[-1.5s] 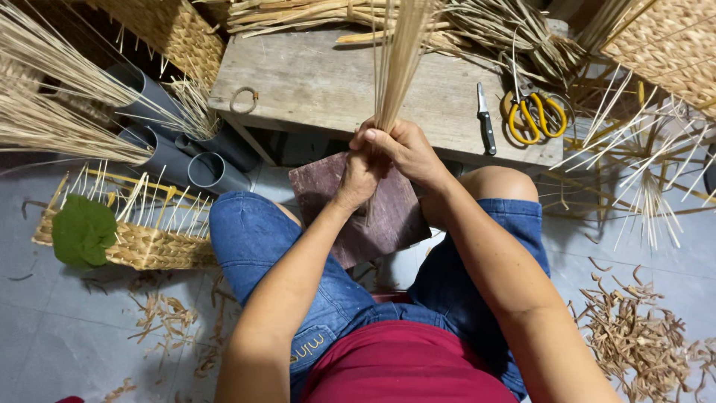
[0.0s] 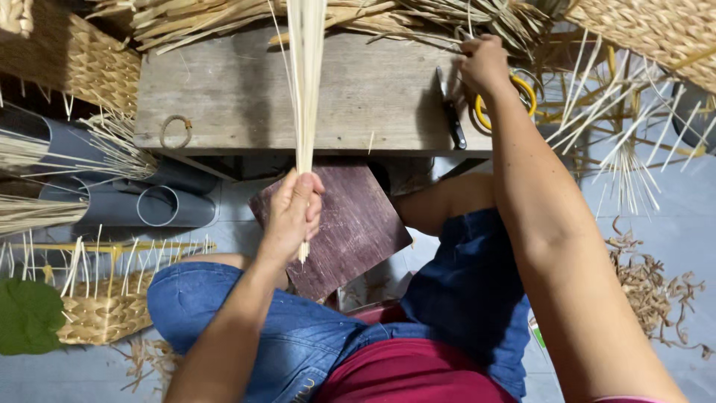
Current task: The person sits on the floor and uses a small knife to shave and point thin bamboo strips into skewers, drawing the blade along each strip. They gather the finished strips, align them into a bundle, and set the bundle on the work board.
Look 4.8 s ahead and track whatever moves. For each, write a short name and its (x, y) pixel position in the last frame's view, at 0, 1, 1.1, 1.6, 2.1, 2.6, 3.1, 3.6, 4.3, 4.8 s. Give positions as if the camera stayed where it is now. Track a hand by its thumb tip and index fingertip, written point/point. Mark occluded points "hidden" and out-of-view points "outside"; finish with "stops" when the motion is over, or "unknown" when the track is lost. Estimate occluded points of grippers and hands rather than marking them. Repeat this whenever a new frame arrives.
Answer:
long bundle of pale bamboo strips: (305, 112) (395, 58) (405, 65) (364, 98) (373, 98) (384, 92) (334, 116) (325, 125) (313, 133) (321, 136)
thin bamboo tying strip: (469, 22) (395, 2) (402, 32) (330, 144) (354, 158) (370, 160) (355, 150) (347, 160) (342, 154) (349, 146)
left hand: (305, 177)/(319, 190) (365, 157)/(373, 152) (372, 160)/(368, 141) (348, 161)/(346, 133) (345, 167)/(338, 132) (361, 166)/(352, 125) (355, 148)/(353, 142) (350, 159)/(343, 151) (339, 151)/(332, 143) (345, 150)/(337, 140)
right hand: (447, 53)/(457, 37) (440, 66)/(434, 58) (411, 107)/(408, 105) (366, 151)/(356, 148) (364, 143)/(361, 153) (364, 146)/(366, 150) (357, 159)/(361, 161) (357, 165)/(359, 157) (352, 150)/(359, 144) (354, 135)/(369, 132)

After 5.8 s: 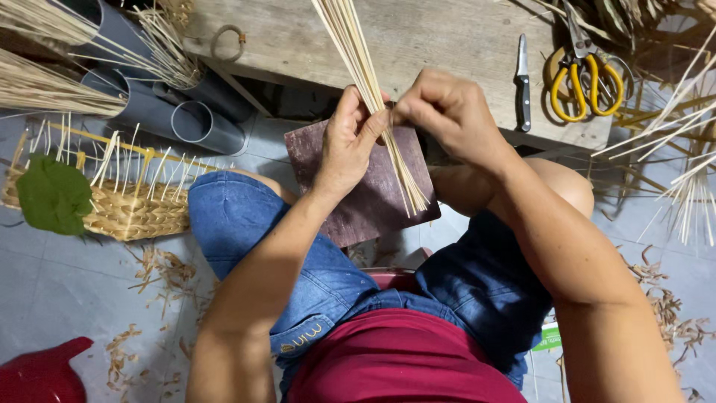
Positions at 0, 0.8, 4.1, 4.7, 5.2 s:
long bundle of pale bamboo strips: (369, 92) (372, 89) (201, 107) (169, 162) (143, 186)
thin bamboo tying strip: (390, 107) (389, 106) (237, 153) (237, 192) (224, 204)
left hand: (387, 114)/(384, 100) (385, 113)/(390, 85) (202, 30)/(210, 52) (116, 129)/(137, 149) (89, 131)/(117, 156)
right hand: (403, 105)/(400, 114) (394, 98)/(398, 110) (461, 218)/(469, 215) (449, 173)/(448, 160) (456, 170)/(456, 164)

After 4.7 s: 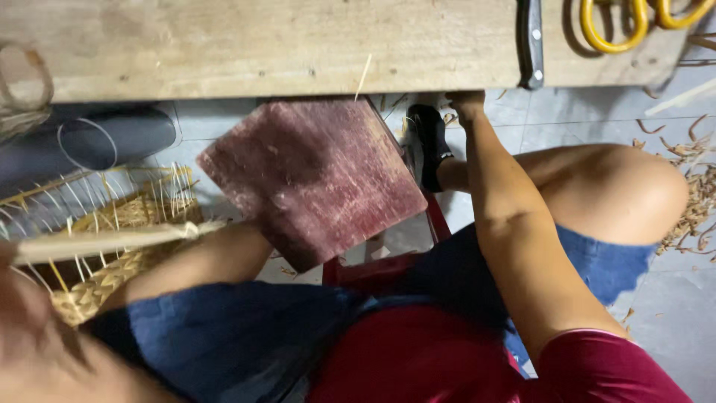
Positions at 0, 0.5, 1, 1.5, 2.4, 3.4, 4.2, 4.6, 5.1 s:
long bundle of pale bamboo strips: (89, 242) (73, 300) (75, 294) (33, 181) (316, 66) (322, 85) (288, 135) (331, 46) (322, 94)
thin bamboo tying strip: (190, 231) (181, 257) (183, 249) (185, 233) hidden hidden hidden hidden hidden
thin bamboo tying strip: hidden hidden hidden (429, 87) (525, 158) (384, 125) (386, 61) (316, 46) (359, 79)
left hand: outside/(41, 249) outside/(17, 284) outside/(17, 263) (11, 162)/(85, 162) (283, 88)/(320, 58) (350, 82)/(368, 46) (367, 118)/(385, 104) (319, 64)/(328, 32) (327, 85)/(347, 61)
right hand: (440, 78)/(437, 57) (448, 62)/(448, 51) (435, 63)/(433, 61) (425, 87)/(418, 91) (468, 45)/(454, 51) (425, 158)/(420, 148) (376, 33)/(382, 18) (397, 86)/(387, 63) (384, 62)/(370, 69)

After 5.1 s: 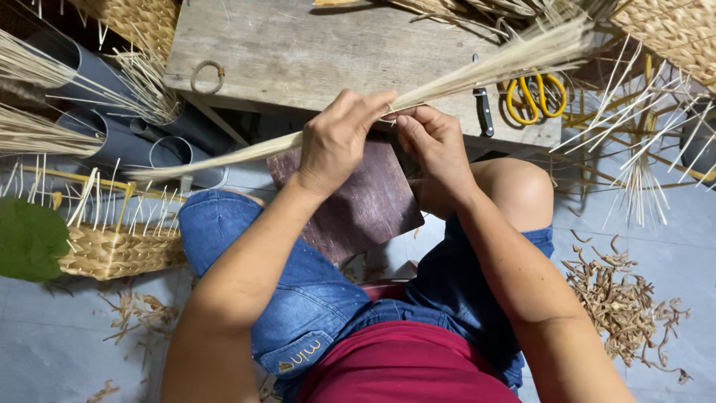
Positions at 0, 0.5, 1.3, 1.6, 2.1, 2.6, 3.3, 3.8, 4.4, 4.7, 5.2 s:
long bundle of pale bamboo strips: (369, 114) (386, 106) (404, 96) (377, 91) (415, 91) (414, 95) (392, 90) (404, 106) (348, 90) (296, 87) (304, 83)
yellow-handled scissors: (531, 90) (531, 90) (531, 90) (531, 90) (531, 90) (531, 90) (531, 90) (531, 90) (531, 90) (531, 90) (524, 75)
thin bamboo tying strip: (388, 119) (405, 138) (401, 117) (391, 108) (400, 109) (406, 112) (392, 119) (394, 124) (362, 140) (330, 120) (344, 112)
left hand: (372, 113)/(389, 94) (398, 117)/(410, 87) (402, 109)/(398, 96) (380, 105)/(380, 96) (409, 107)/(403, 98) (412, 109)/(408, 100) (394, 106)/(393, 99) (392, 131)/(398, 98) (352, 104)/(348, 101) (313, 87)/(308, 80) (319, 85)/(313, 79)
right hand: (403, 118)/(392, 124) (414, 109)/(405, 110) (406, 112)/(404, 115) (408, 111)/(414, 109) (410, 109)/(409, 120) (420, 97)/(423, 100) (404, 126)/(404, 136) (414, 98)/(404, 109) (395, 118)/(387, 132) (495, 72)/(493, 67) (530, 96)/(543, 63)

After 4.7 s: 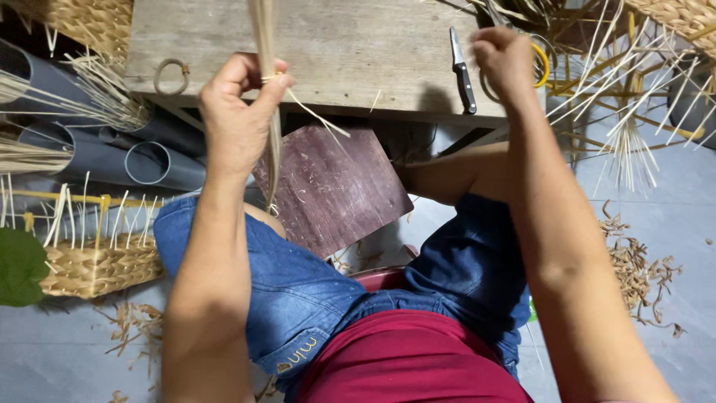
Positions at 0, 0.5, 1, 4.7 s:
long bundle of pale bamboo strips: (268, 78) (276, 72) (307, 58) hidden
yellow-handled scissors: (526, 56) (505, 44) (436, 173) (424, 75)
thin bamboo tying strip: (308, 110) (323, 100) (345, 91) hidden
left hand: (286, 77)/(280, 70) (293, 73)/(285, 68) (320, 63)/(310, 61) unknown
right hand: (476, 43)/(474, 37) (514, 65)/(525, 29) (462, 164)/(426, 157) (452, 98)/(459, 72)

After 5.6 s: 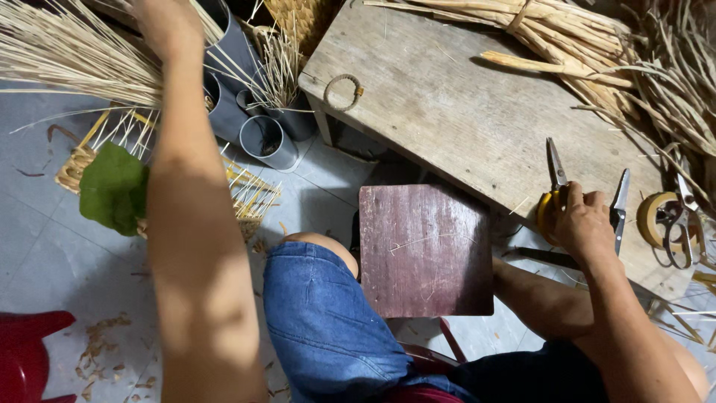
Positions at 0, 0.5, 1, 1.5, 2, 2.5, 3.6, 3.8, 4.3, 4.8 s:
long bundle of pale bamboo strips: hidden (174, 1) (177, 11) (183, 25) stops
yellow-handled scissors: (557, 195) (558, 198) (560, 197) (558, 195) (561, 201) (567, 211) (569, 211) (569, 211) (557, 193) (557, 191)
short bundle of pale bamboo strips: (277, 73) (277, 73) (277, 73) (277, 73) (277, 73) (277, 73) (261, 58) (254, 54) (304, 86) (397, 145)
right hand: (550, 207)/(571, 188) (554, 211)/(571, 190) (559, 213)/(576, 187) (555, 208)/(572, 187) (559, 219)/(575, 191) (564, 231)/(584, 199) (565, 231)/(587, 198) (565, 233)/(587, 198) (553, 207)/(569, 188) (482, 228)/(512, 165)

